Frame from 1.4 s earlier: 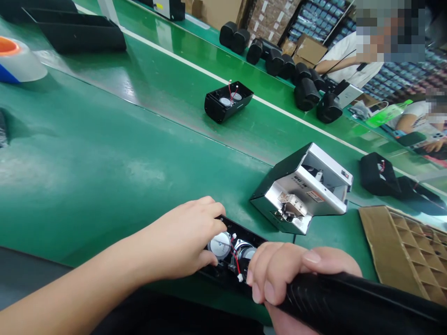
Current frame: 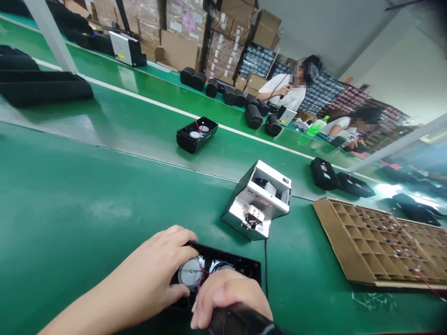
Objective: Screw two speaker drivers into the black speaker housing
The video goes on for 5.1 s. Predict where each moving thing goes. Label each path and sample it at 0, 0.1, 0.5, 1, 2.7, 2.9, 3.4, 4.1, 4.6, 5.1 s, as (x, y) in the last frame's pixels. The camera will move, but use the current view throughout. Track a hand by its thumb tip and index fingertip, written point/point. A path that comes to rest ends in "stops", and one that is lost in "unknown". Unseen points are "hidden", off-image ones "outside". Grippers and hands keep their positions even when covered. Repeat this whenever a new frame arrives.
black electric screwdriver: (241, 322) (315, 307) (344, 204) (295, 232) (248, 225) (369, 207) (349, 196) (347, 196) (313, 194) (245, 249)
black speaker housing with two drivers: (208, 277) (207, 277) (219, 280) (217, 282) (211, 280) (216, 280) (217, 279) (218, 279) (218, 282) (204, 281)
left hand: (178, 285)/(194, 272) (176, 285)/(195, 271) (194, 275)/(203, 235) (186, 327)/(189, 233) (184, 320)/(187, 233) (185, 317)/(185, 233) (177, 320)/(182, 233) (178, 320)/(184, 231) (183, 319)/(186, 232) (191, 330)/(194, 232)
right hand: (233, 314)/(218, 302) (285, 314)/(260, 273) (374, 232)/(288, 185) (335, 214)/(285, 194) (310, 269)/(240, 200) outside/(327, 185) (384, 210)/(306, 185) (375, 214)/(305, 187) (361, 205)/(290, 180) (282, 274)/(209, 228)

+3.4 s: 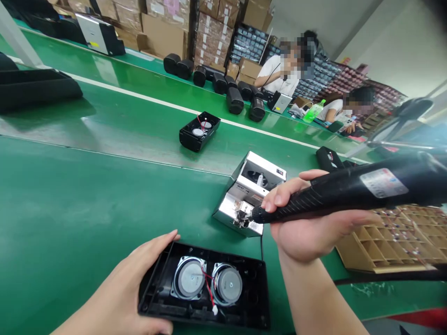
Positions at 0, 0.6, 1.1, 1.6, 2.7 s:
black electric screwdriver: (349, 191) (348, 191) (305, 190) (207, 284) (169, 298)
black speaker housing with two drivers: (207, 284) (208, 284) (207, 288) (192, 289) (185, 295)
left hand: (163, 334)/(169, 237) outside/(170, 236) (169, 333)/(172, 237) outside/(180, 236) outside/(182, 235)
right hand: (397, 210)/(299, 178) (385, 217)/(297, 181) (367, 204)/(279, 174) unknown

